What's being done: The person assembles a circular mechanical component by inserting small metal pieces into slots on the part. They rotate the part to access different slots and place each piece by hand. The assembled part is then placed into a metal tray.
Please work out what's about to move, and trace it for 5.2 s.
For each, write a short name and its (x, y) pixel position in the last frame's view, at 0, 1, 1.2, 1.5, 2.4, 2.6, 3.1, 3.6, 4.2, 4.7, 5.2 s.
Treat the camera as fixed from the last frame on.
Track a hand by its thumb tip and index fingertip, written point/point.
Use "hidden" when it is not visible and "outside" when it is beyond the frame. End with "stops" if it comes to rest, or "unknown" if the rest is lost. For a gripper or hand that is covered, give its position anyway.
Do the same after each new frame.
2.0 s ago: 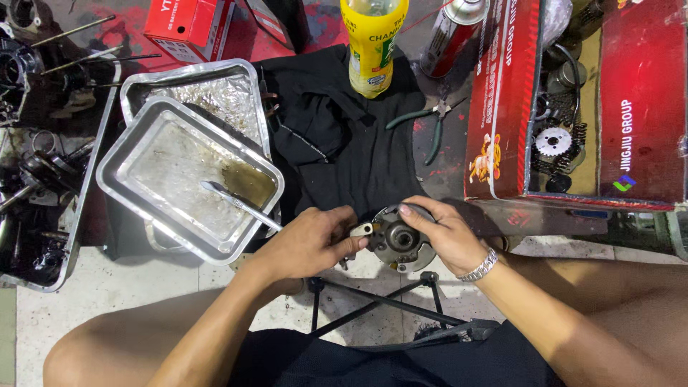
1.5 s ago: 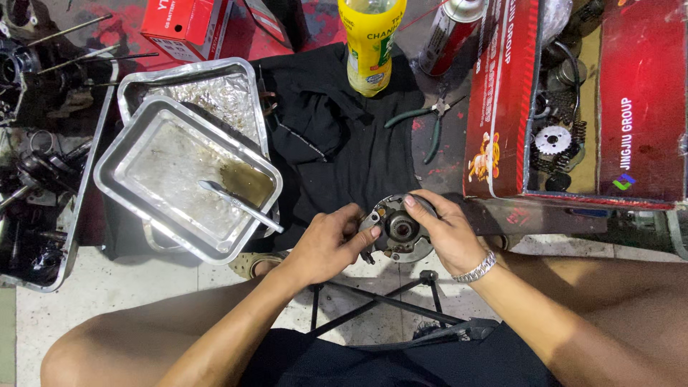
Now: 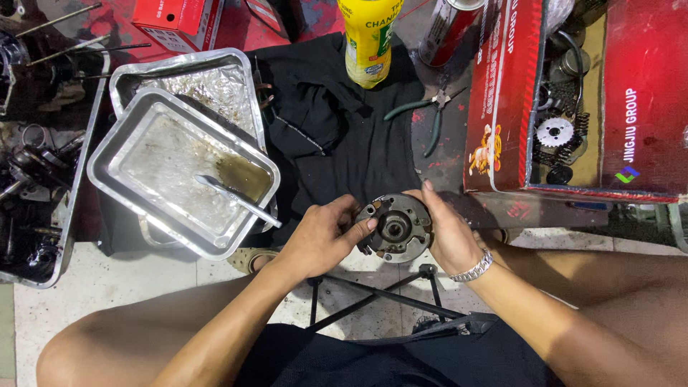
round metal clutch assembly: (394, 229) (394, 228) (394, 230) (390, 234) (395, 237) (394, 236) (397, 234) (396, 236) (390, 240) (385, 239) (401, 236)
left hand: (376, 224)/(355, 226) (376, 229)/(354, 228) (375, 229)/(354, 231) (375, 230)/(348, 235) (375, 239)/(370, 242) (380, 244)/(371, 243) (379, 240)/(367, 243) (379, 244)/(366, 242) (377, 241)/(362, 241) (364, 228)/(352, 235) (368, 225)/(373, 235)
right hand: (429, 184)/(397, 198) (418, 194)/(399, 200) (416, 196)/(396, 202) (412, 199)/(393, 205) (393, 210)/(386, 214) (391, 213)/(385, 214) (396, 209)/(388, 207) (396, 217)/(402, 204) (396, 217)/(400, 200) (397, 212)/(397, 213) (407, 203)/(399, 203)

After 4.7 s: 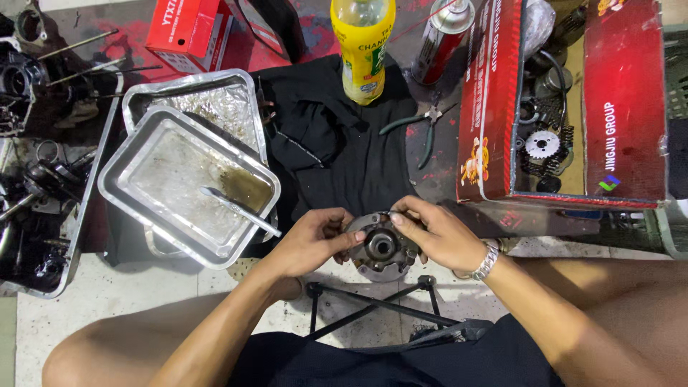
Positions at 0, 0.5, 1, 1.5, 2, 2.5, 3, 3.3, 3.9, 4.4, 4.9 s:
round metal clutch assembly: (382, 246) (397, 243) (395, 242) (383, 252) (387, 252) (392, 256) (397, 270) (383, 264) (390, 263) (397, 254) (406, 257)
left hand: (362, 235)/(350, 242) (364, 231)/(370, 242) (361, 217)/(372, 229) (345, 204)/(376, 216) (343, 194)/(373, 226) (352, 212)/(357, 242) (375, 252)/(368, 263) (355, 209)/(364, 243) (358, 208)/(375, 251) (367, 214)/(370, 263) (370, 220)/(377, 278)
right hand: (393, 220)/(394, 222) (402, 211)/(395, 212) (400, 205)/(393, 210) (385, 213)/(381, 224) (395, 206)/(381, 217) (423, 217)/(392, 226) (411, 228)/(389, 251) (402, 210)/(385, 229) (384, 219)/(364, 253) (387, 219)/(382, 258) (392, 223)/(387, 256)

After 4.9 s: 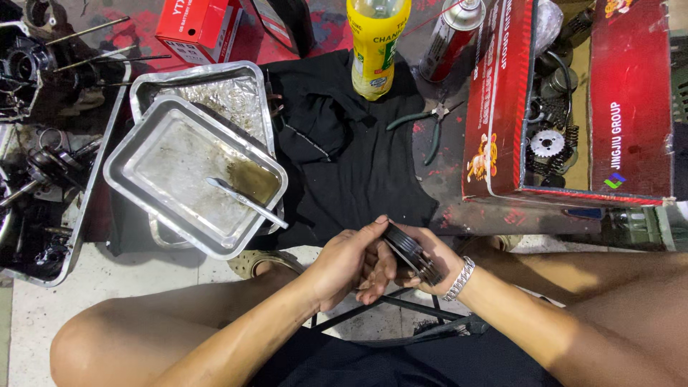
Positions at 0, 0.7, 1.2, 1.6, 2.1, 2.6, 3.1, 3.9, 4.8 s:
round metal clutch assembly: (412, 254) (393, 243) (388, 231) (392, 233) (411, 236) (404, 232) (406, 235) (407, 241) (413, 214)
left hand: (378, 215)/(384, 273) (365, 187)/(360, 229) (364, 177)/(363, 212) (364, 178)/(367, 214) (367, 230)/(377, 205) (378, 243)/(382, 212) (377, 246)/(386, 199) (383, 266)/(390, 208) (387, 243)/(380, 208)
right hand: (397, 221)/(391, 254) (393, 208)/(403, 223) (387, 195)/(401, 207) (399, 194)/(393, 195) (411, 211)/(399, 217) (420, 200)/(391, 231) (411, 210)/(399, 201) (400, 242)/(391, 210) (415, 212)/(409, 195)

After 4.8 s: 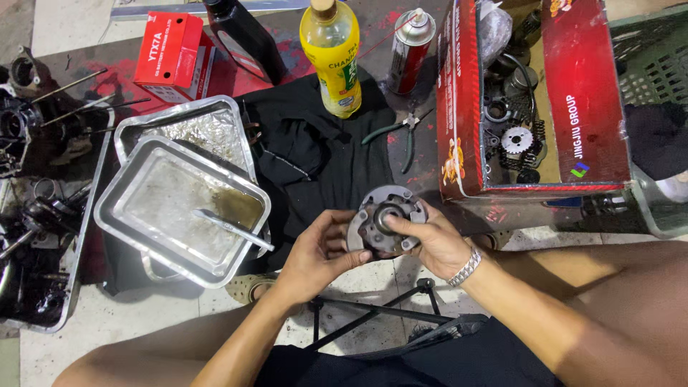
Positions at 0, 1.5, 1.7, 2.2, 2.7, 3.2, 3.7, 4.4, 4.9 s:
round metal clutch assembly: (388, 223) (395, 324) (411, 354) (388, 257) (383, 235) (385, 237) (384, 252) (387, 248) (390, 250)
left hand: (364, 253)/(357, 220) (356, 339)/(381, 306) (359, 364)/(391, 327) (360, 282)/(367, 278) (359, 253)/(365, 244) (355, 245)/(359, 245) (366, 310)/(353, 194) (380, 307)/(357, 207) (384, 303)/(360, 208)
right hand: (390, 220)/(384, 205) (405, 340)/(394, 322) (426, 381)/(410, 354) (387, 263)/(377, 244) (385, 235)/(380, 221) (388, 236)/(381, 221) (387, 249)/(374, 233) (385, 244)/(376, 229) (389, 218)/(376, 229)

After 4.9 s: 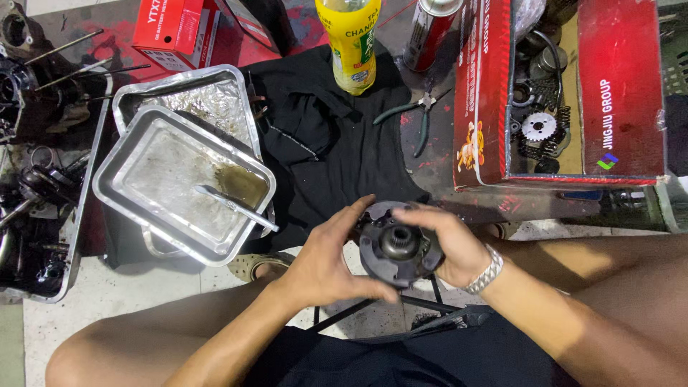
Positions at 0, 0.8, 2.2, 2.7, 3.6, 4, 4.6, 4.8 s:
round metal clutch assembly: (399, 243) (397, 236) (355, 220) (341, 216) (201, 195) (194, 194) (239, 195) (291, 212)
small rectangular metal tray: (184, 185) (184, 185) (184, 185) (184, 185) (188, 193) (212, 188) (342, 172) (345, 175)
left hand: (391, 299)/(369, 197) (410, 287)/(372, 207) (351, 226)/(359, 191) (300, 186)/(367, 204) (193, 176)/(198, 177) (186, 176)/(191, 174) (254, 189)/(250, 182) (306, 203)/(296, 194)
right hand: (399, 210)/(384, 220) (407, 213)/(389, 200) (429, 188)/(381, 203) (419, 194)/(389, 206) (275, 205)/(294, 185) (296, 180)/(300, 178) (415, 201)/(415, 199) (415, 208)/(414, 205)

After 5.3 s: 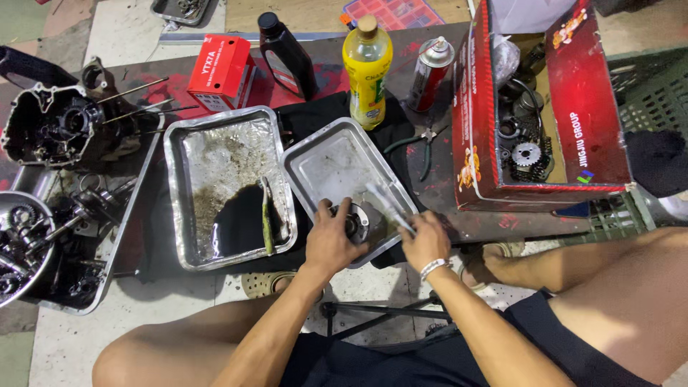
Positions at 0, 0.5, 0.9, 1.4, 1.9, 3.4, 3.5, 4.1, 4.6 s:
round metal clutch assembly: (354, 223) (381, 216) (378, 217) (392, 208) (375, 211) (390, 207) (375, 201) (364, 204) (356, 209)
white toothbrush: (392, 210) (416, 199) (419, 199) (418, 194) stops
left hand: (365, 249)/(345, 199) (374, 241)/(372, 206) (367, 245)/(366, 227) (378, 210)/(377, 215) (357, 216)/(348, 219) (389, 223)/(381, 192) (368, 200)/(364, 185) (348, 206)/(338, 205) (340, 208)/(334, 212)
right hand: (400, 229)/(409, 223) (415, 218)/(422, 218) (414, 216)/(421, 217) (415, 215)/(422, 216) (413, 215)/(419, 216) (415, 215)/(422, 216) (415, 215)/(420, 215) (413, 215)/(418, 213) (409, 216)/(413, 217)

